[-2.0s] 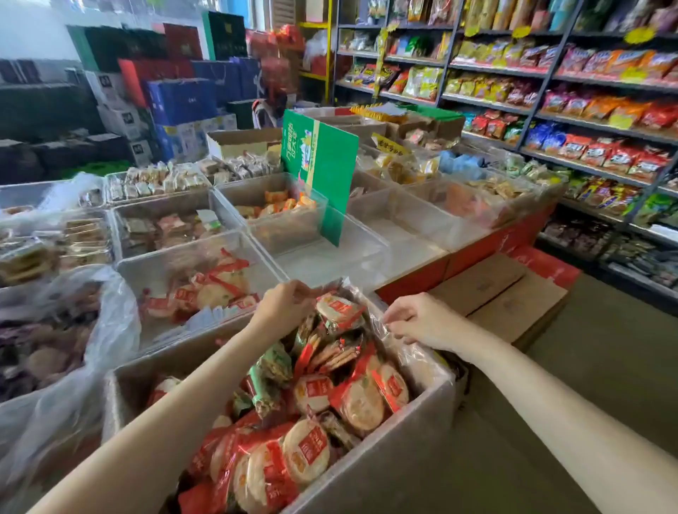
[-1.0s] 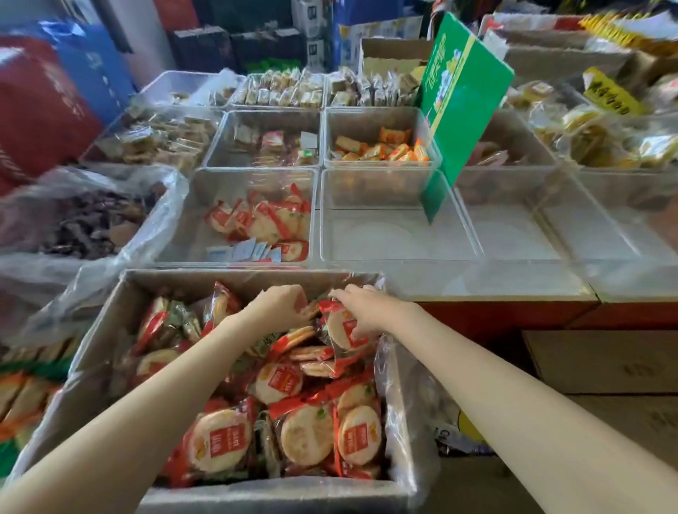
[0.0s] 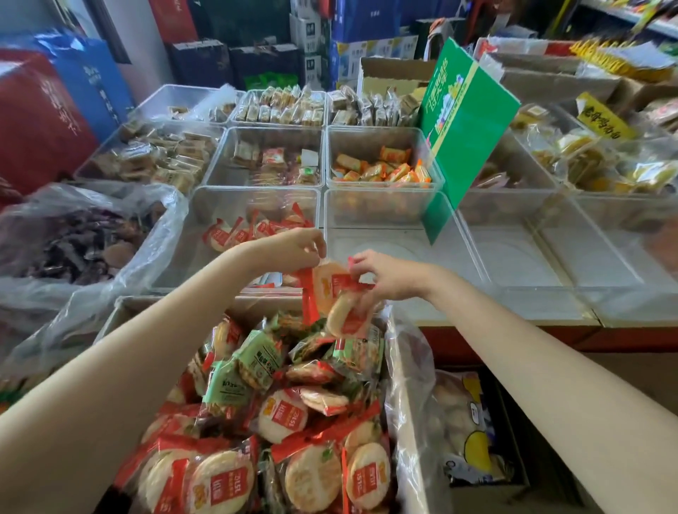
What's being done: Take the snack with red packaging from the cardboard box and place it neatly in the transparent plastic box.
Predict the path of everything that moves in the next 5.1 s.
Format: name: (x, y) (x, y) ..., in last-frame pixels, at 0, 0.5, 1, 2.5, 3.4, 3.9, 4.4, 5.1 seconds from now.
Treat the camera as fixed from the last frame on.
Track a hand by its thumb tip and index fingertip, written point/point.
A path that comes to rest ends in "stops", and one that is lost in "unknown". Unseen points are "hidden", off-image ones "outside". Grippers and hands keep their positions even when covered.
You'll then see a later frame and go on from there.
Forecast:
bunch of red-wrapped rice cracker packs: (339, 299) (343, 289) (353, 264) (361, 270) (375, 212) (378, 214) (361, 181) (357, 217)
left hand: (315, 257)/(324, 256) (308, 269)/(311, 267) (352, 231)/(352, 237) (317, 340)/(325, 331) (347, 201)/(344, 196) (327, 191)/(337, 179) (336, 190)/(332, 180) (350, 196)/(355, 180)
right hand: (355, 309)/(342, 284) (364, 294)/(360, 284) (369, 263)/(366, 259) (357, 270)/(360, 256) (388, 219)/(368, 204) (385, 214)/(379, 201) (370, 176)/(358, 183) (360, 219)/(355, 208)

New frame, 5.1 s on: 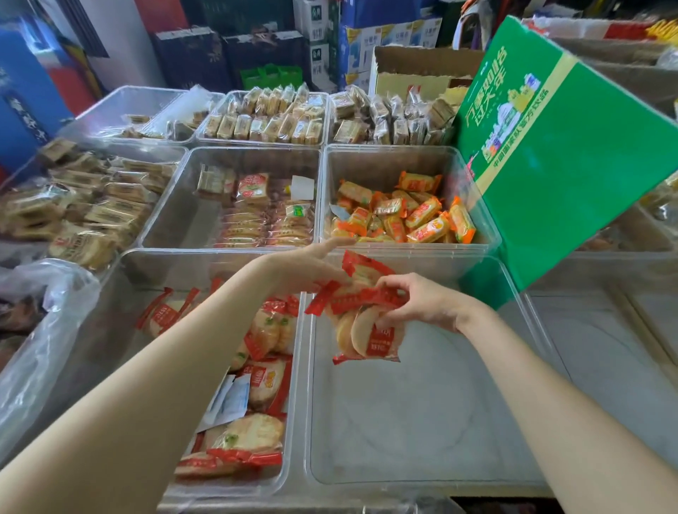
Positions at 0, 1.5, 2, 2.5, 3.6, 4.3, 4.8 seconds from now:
bunch of red-wrapped rice cracker packs: (366, 316) (409, 321) (375, 322) (358, 321) (358, 334) (352, 433) (352, 433)
right hand: (371, 320)/(363, 298) (418, 321)/(413, 301) (378, 326)/(381, 300) (345, 332)/(372, 311) (392, 345)/(394, 319) outside outside

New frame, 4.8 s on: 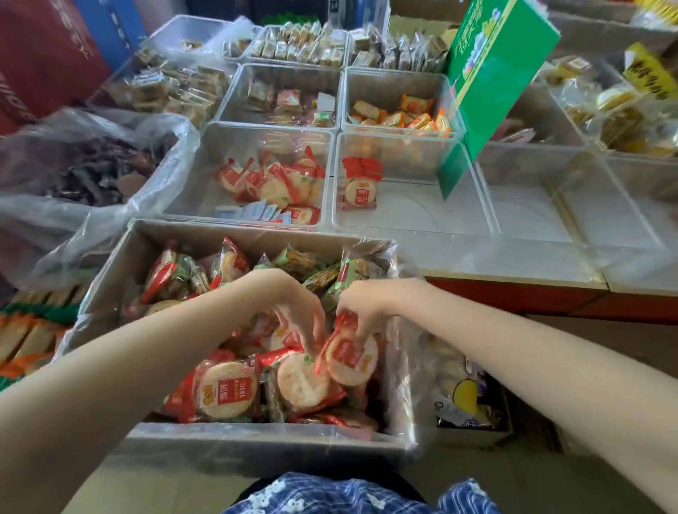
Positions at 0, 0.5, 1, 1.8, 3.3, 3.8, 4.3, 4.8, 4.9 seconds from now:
bunch of red-wrapped rice cracker packs: (351, 355) (354, 229) (368, 209) (377, 193) (385, 208) (391, 163) (384, 154) (421, 121) (406, 123)
red-wrapped round rice cracker packs: (318, 385) (318, 385) (318, 385) (318, 385) (303, 305) (295, 332) stops
left hand: (316, 358)/(320, 340) (346, 237)/(340, 248) (316, 230)/(317, 216) (348, 224)/(345, 195) (310, 268)/(326, 268) (344, 195)/(347, 187) (334, 157)/(335, 159) (337, 132)/(322, 129) (340, 127)/(322, 127)
right hand: (350, 350)/(346, 325) (352, 237)/(365, 213) (382, 221)/(375, 196) (380, 186)/(380, 187) (396, 189)/(384, 197) (408, 151)/(401, 143) (411, 147)/(408, 134) (425, 127)/(426, 120) (413, 125)/(414, 120)

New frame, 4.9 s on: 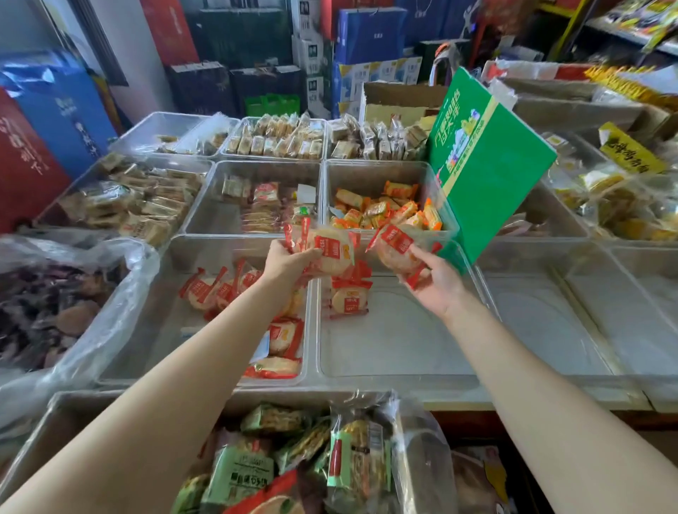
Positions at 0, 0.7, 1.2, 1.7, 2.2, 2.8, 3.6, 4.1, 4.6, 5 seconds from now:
bunch of red-wrapped rice cracker packs: (398, 250) (361, 259) (379, 255) (376, 261) (351, 309) (353, 314) (354, 320) stops
red-wrapped round rice cracker packs: (273, 501) (273, 501) (273, 501) (273, 501) (273, 501) (273, 501) (273, 501) outside outside outside
left hand: (321, 251)/(301, 247) (349, 258)/(340, 251) (340, 259)/(343, 242) (360, 269)/(358, 259) (337, 285)/(342, 283) (354, 305)/(356, 261) (289, 479)/(282, 474) outside/(289, 513) outside outside
right hand: (406, 247)/(406, 242) (375, 259)/(372, 252) (405, 256)/(400, 246) (381, 269)/(381, 251) (350, 323)/(366, 277) (339, 329)/(367, 301) (312, 499)/(303, 472) outside outside outside

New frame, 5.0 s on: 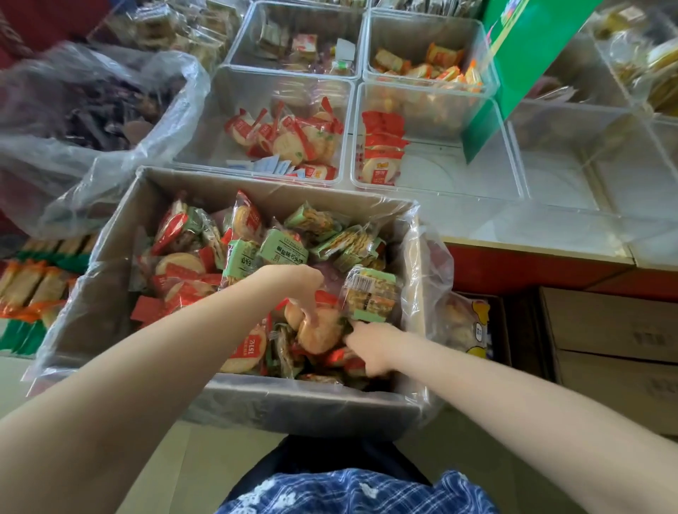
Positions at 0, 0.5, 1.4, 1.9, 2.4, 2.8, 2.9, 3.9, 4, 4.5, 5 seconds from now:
bunch of red-wrapped rice cracker packs: (347, 360) (386, 288) (556, 143) (556, 75) (508, 82) (485, 84) (470, 93) (456, 113) (446, 116) (449, 76) (443, 91)
red-wrapped round rice cracker packs: (318, 324) (314, 229) (473, 130) (463, 131) (456, 103) (421, 105) (418, 101) (409, 111) (403, 105) (404, 84) (394, 99)
left hand: (317, 324)/(312, 290) (317, 217)/(310, 191) (478, 128)/(439, 128) (458, 130)/(427, 123) (478, 88)/(432, 97) (428, 99)/(396, 99) (433, 99)/(411, 103) (410, 112)/(388, 95) (411, 110)/(388, 95) (413, 80)/(400, 81) (398, 87)/(386, 90)
right hand: (364, 362)/(351, 345) (391, 277)/(380, 263) (539, 143)/(544, 146) (536, 87)/(547, 82) (478, 107)/(493, 99) (471, 102)/(475, 94) (459, 101)/(463, 85) (450, 116)/(440, 105) (437, 124)/(430, 113) (464, 78)/(449, 83) (439, 101)/(430, 102)

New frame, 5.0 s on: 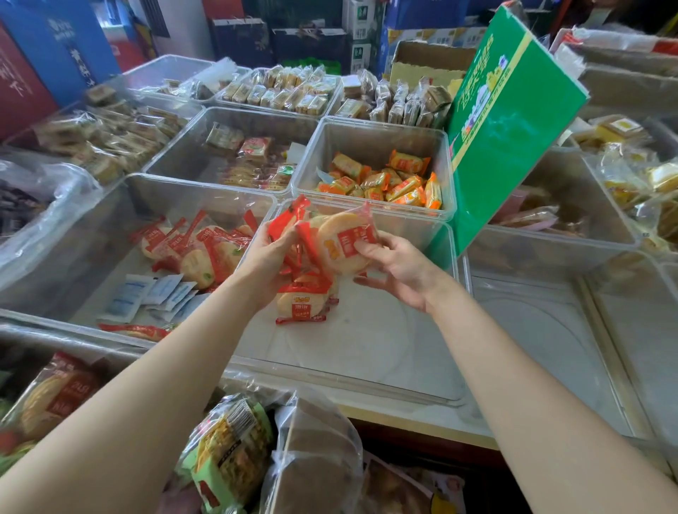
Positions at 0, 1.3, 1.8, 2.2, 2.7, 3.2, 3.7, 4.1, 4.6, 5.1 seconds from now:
bunch of red-wrapped rice cracker packs: (341, 240) (341, 299) (345, 262) (362, 253) (369, 239) (363, 242) (341, 269) (287, 317) (289, 319) (289, 324)
red-wrapped round rice cracker packs: (295, 235) (295, 256) (292, 252) (327, 273) (301, 267) (305, 250) (258, 228) (269, 249) (271, 247) (292, 264)
left hand: (303, 219)/(296, 218) (293, 243)/(290, 224) (306, 235)/(287, 223) (322, 265)/(320, 247) (305, 273)/(298, 245) (294, 246)/(292, 234) (255, 228)/(252, 229) (273, 249)/(258, 249) (273, 250)/(261, 248) (274, 274)/(276, 253)
right hand: (352, 242)/(345, 239) (348, 296)/(344, 279) (347, 265)/(340, 255) (370, 254)/(335, 255) (383, 240)/(357, 238) (375, 246)/(347, 245) (344, 270)/(346, 263) (287, 331)/(294, 285) (278, 330)/(323, 268) (330, 241)/(313, 260)

